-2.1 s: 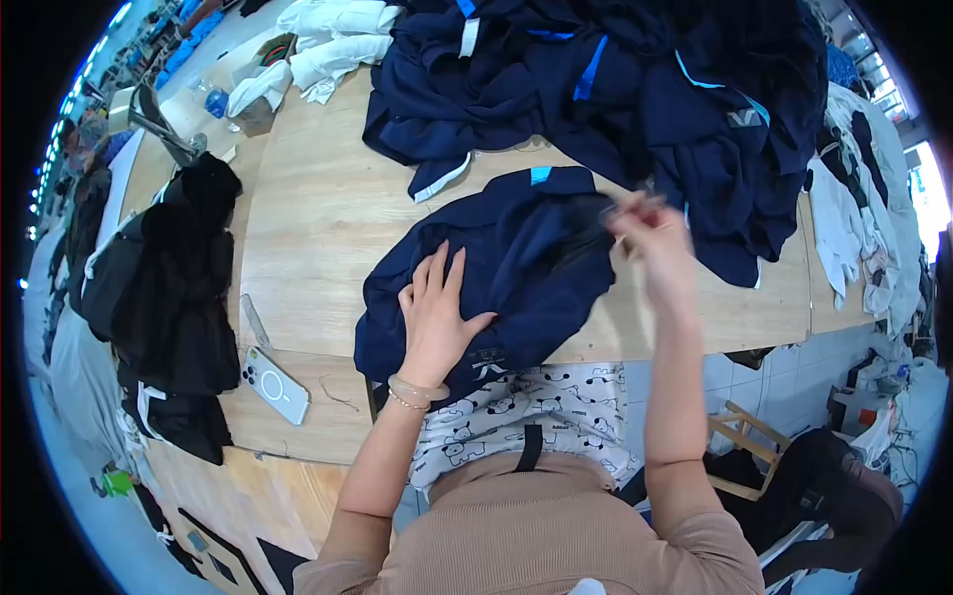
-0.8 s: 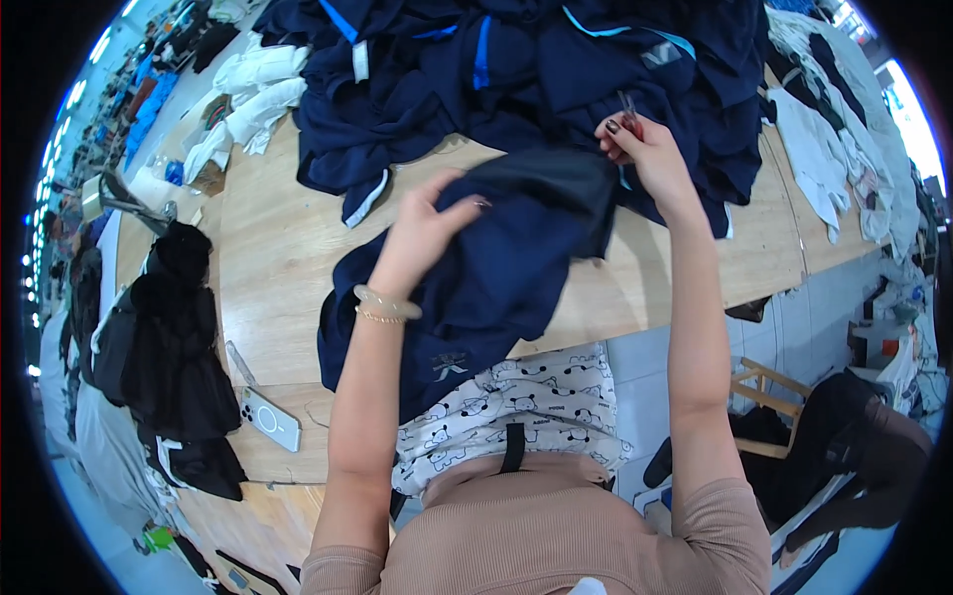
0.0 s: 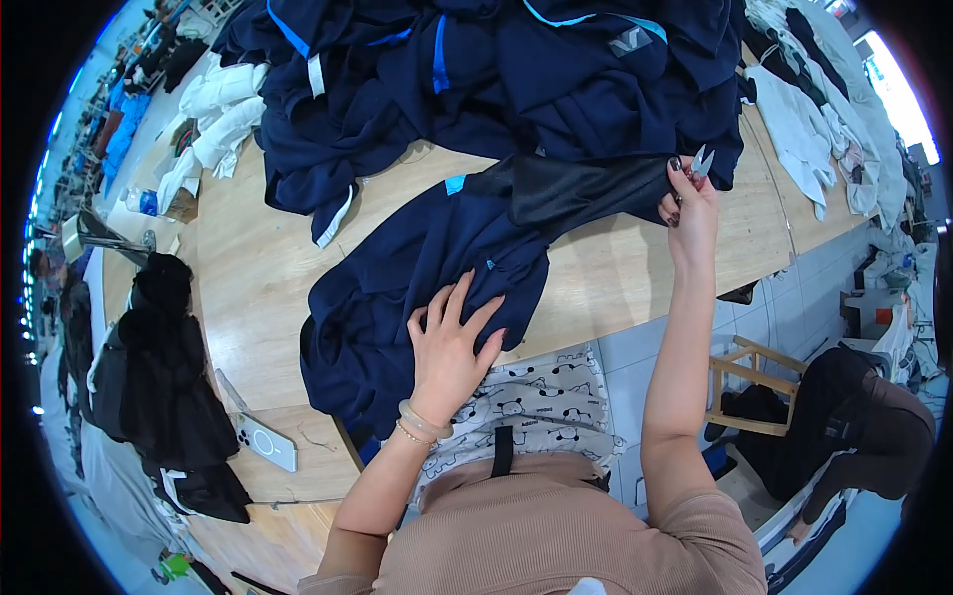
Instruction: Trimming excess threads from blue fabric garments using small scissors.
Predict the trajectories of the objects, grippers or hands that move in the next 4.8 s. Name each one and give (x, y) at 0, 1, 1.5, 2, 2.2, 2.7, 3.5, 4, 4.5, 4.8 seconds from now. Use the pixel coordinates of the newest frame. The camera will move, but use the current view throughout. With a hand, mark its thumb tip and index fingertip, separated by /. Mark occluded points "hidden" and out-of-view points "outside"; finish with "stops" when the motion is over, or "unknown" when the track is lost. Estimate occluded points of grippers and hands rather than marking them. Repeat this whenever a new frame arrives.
navy shorts with light blue stripes: (439, 275) (408, 284) (403, 301) (404, 291) (420, 302) (434, 301) (405, 281) (389, 311) (404, 313) (393, 317)
small red-handled thread snips: (697, 171) (542, 208) (494, 232) (528, 167) (531, 180) (598, 168) (404, 339) (407, 198) (457, 185) (446, 205)
left hand: (499, 335)/(496, 302) (462, 301)/(452, 282) (476, 315)/(482, 273) (462, 312)/(480, 291) (386, 323)/(374, 307) (341, 305)/(340, 307) (271, 202)/(278, 195) (275, 232)/(292, 221) (280, 298)/(287, 282) (223, 277)/(233, 261)
right hand: (675, 164)/(674, 167) (518, 214)/(514, 212) (474, 267)/(476, 257) (538, 171)/(536, 163) (534, 196)/(538, 178) (574, 187)/(563, 174) (408, 344)/(384, 321) (372, 225)/(365, 173) (438, 204)/(425, 208) (422, 244)/(412, 222)

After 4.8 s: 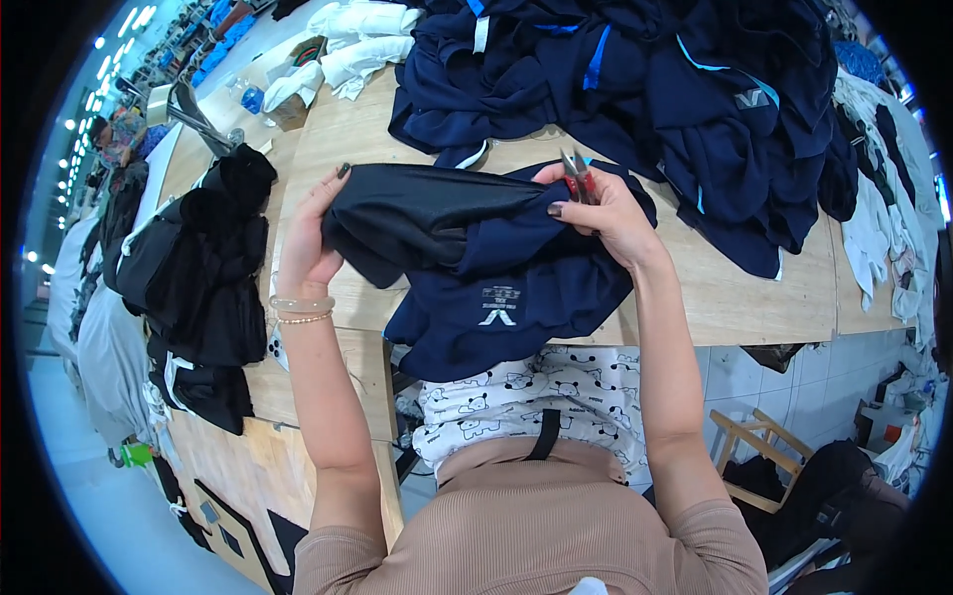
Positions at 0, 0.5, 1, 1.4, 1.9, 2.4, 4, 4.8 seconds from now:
navy shorts with light blue stripes: (499, 265) (498, 260) (491, 256) (480, 253) (488, 255) (527, 258) (561, 244) (557, 252)
small red-handled thread snips: (581, 181) (565, 187) (571, 165) (562, 165) (577, 168) (670, 201) (763, 175) (724, 202)
left hand: (336, 175)/(350, 166) (345, 176)/(366, 165) (328, 181)/(339, 151) (317, 194)/(337, 158) (334, 206)/(336, 166) (449, 226)/(476, 208) (498, 227)/(513, 218) (475, 237)/(462, 221)
right hand: (552, 206)/(544, 187) (555, 235)/(537, 193) (564, 208)/(539, 166) (551, 200)/(539, 173) (556, 198)/(554, 163) (652, 200)/(658, 219) (738, 170)/(743, 163) (707, 215)/(718, 211)

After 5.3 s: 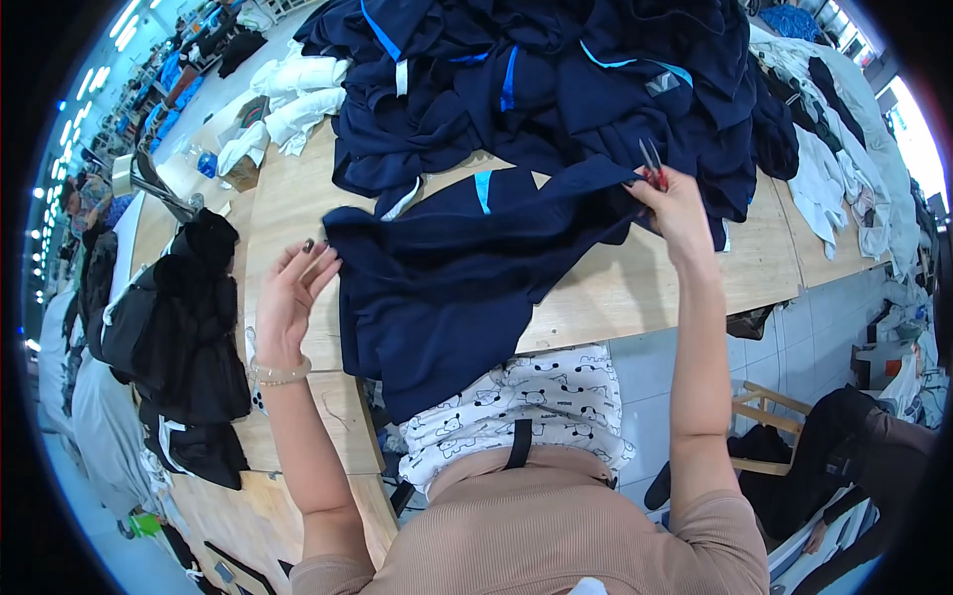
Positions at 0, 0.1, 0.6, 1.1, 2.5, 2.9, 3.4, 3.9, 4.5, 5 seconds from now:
navy shorts with light blue stripes: (469, 268) (469, 270) (485, 271) (486, 280) (458, 285) (464, 283) (474, 283) (479, 277) (478, 277) (460, 280)
small red-handled thread snips: (655, 173) (649, 189) (655, 211) (662, 232) (672, 208) (675, 216) (659, 216) (659, 219) (665, 216) (669, 204)
left hand: (306, 250)/(309, 243) (317, 262)/(318, 259) (442, 239)/(422, 208) (297, 298)/(311, 293) (271, 288)/(336, 245) (278, 281)/(339, 240) (272, 284)/(324, 241) (293, 281)/(328, 243) (325, 292)/(329, 245) (311, 281)/(308, 240)
right hand: (632, 183)/(633, 185) (624, 197)/(626, 201) (634, 214)/(628, 217) (647, 232)/(635, 227) (667, 218)/(645, 197) (669, 224)/(640, 202) (657, 212)/(625, 201) (655, 222)/(638, 209) (667, 229)/(647, 206) (646, 212)/(648, 200)

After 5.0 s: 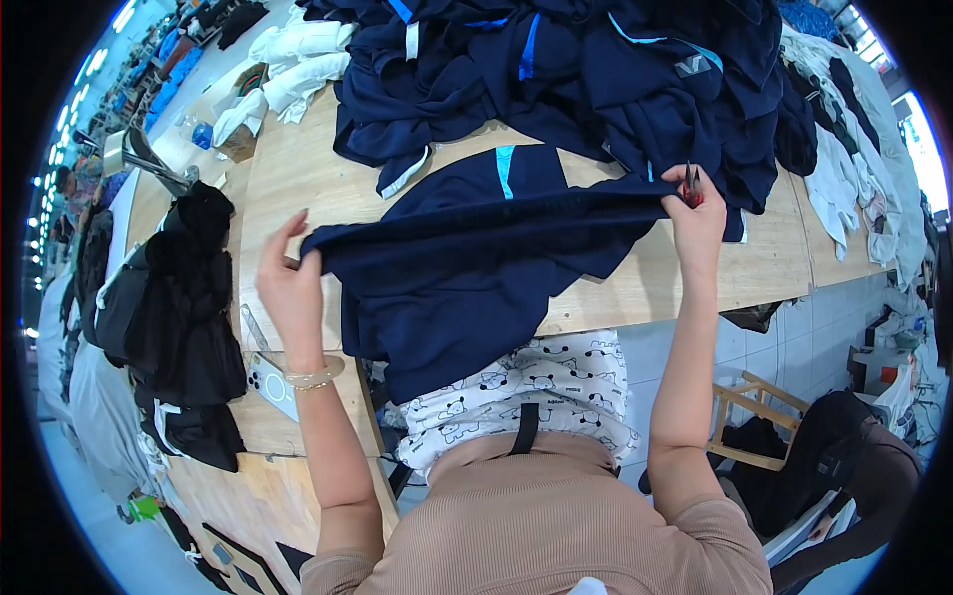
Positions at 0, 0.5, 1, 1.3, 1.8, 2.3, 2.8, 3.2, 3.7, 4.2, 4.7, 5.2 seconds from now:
navy shorts with light blue stripes: (469, 260) (366, 139) (387, 56) (247, 93) (492, 283) (473, 299) (485, 290) (490, 287) (485, 259) (474, 259) stops
small red-handled thread snips: (692, 190) outside outside hidden (651, 190) (561, 183) (590, 173) (642, 178) (625, 202) (623, 210) (629, 219) (603, 224)
left hand: (307, 259)/(303, 215) (110, 102)/(136, 71) unknown
right hand: (669, 197)/(671, 184) outside unknown

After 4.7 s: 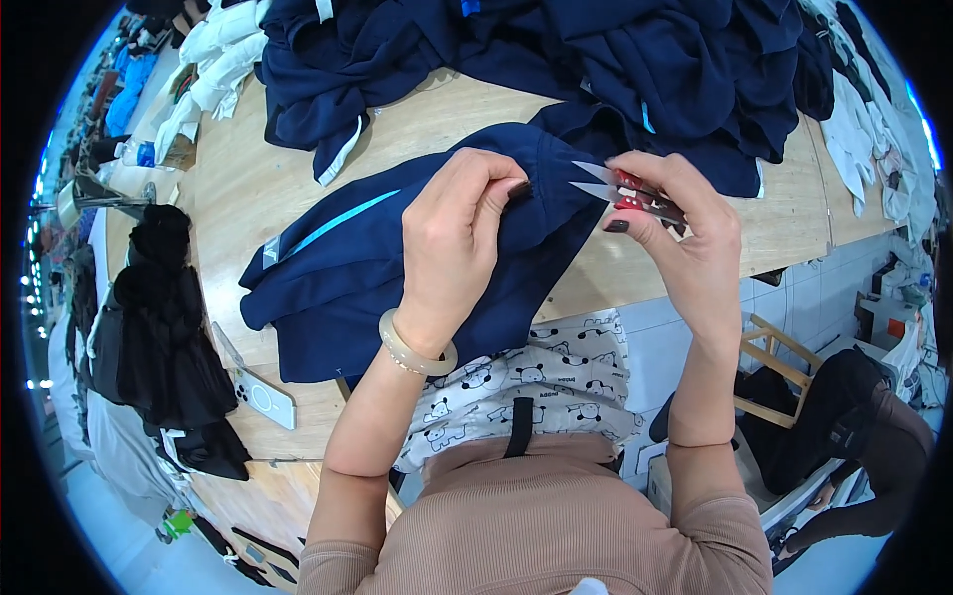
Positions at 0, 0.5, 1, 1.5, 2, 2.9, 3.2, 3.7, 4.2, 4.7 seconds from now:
navy shorts with light blue stripes: (410, 260) (412, 259) (416, 260) (423, 255) (424, 252) (417, 266) (414, 267) (418, 267) (427, 260) (454, 257)
small red-handled thread snips: (622, 190) (587, 195) (577, 196) (622, 164) (586, 161) (599, 185) (577, 186) (562, 174) (642, 135) (653, 145)
left hand: (509, 181)/(509, 180) (507, 176)/(510, 174) (503, 176)/(506, 174) (519, 171)/(498, 137) (532, 186)/(527, 156) (493, 171)/(519, 177) (493, 171)/(520, 178) (495, 164)/(518, 161) (513, 215)/(507, 157) (520, 248)/(542, 199)
right hand: (610, 214)/(626, 175) (584, 213)/(608, 196) (574, 210)/(602, 196) (596, 171)/(589, 182) (582, 167)/(575, 137) (587, 203)/(601, 171) (566, 207)/(585, 173) (527, 188)/(545, 162) (609, 146)/(596, 145) (626, 163)/(617, 157)

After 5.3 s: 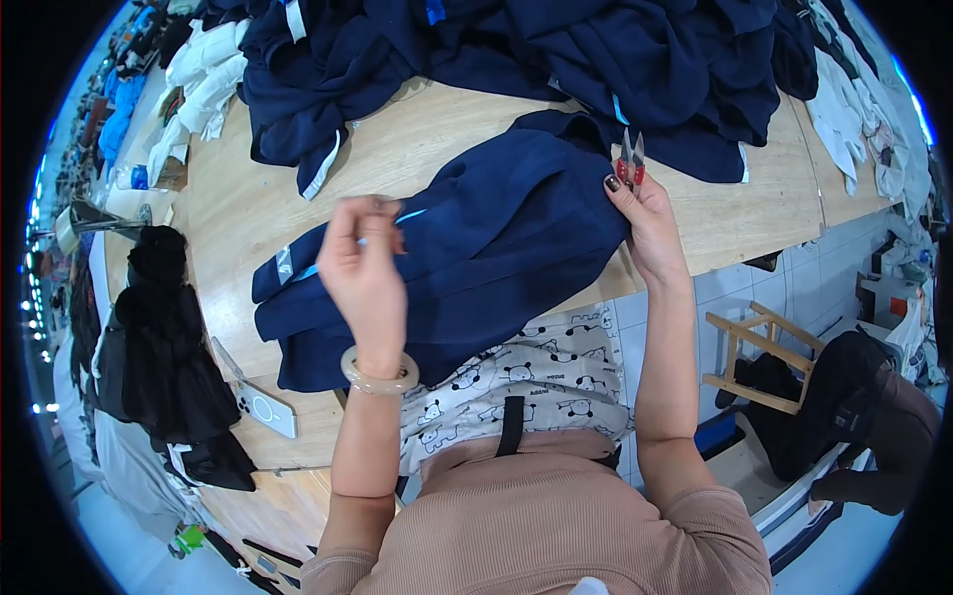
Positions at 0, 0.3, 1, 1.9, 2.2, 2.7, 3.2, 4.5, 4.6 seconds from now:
small red-handled thread snips: (630, 165) (622, 164) (516, 242) (525, 198) (531, 192) (527, 187) (531, 242) (484, 230) (546, 186)
left hand: (374, 202)/(394, 208) (450, 303)/(435, 250) (497, 337)/(496, 303) (469, 238)/(470, 236) (476, 253)/(475, 238) (482, 247)/(478, 245) (462, 239)/(466, 241) (401, 226)/(404, 240) (273, 258)/(299, 266)
right hand: (607, 179)/(599, 176) (606, 176)/(600, 177) (514, 244)/(487, 218) (513, 211)/(507, 191) (531, 205)/(535, 192) (525, 199)/(531, 188) (525, 247)/(541, 236) (495, 238)/(508, 217) (550, 201)/(559, 174)

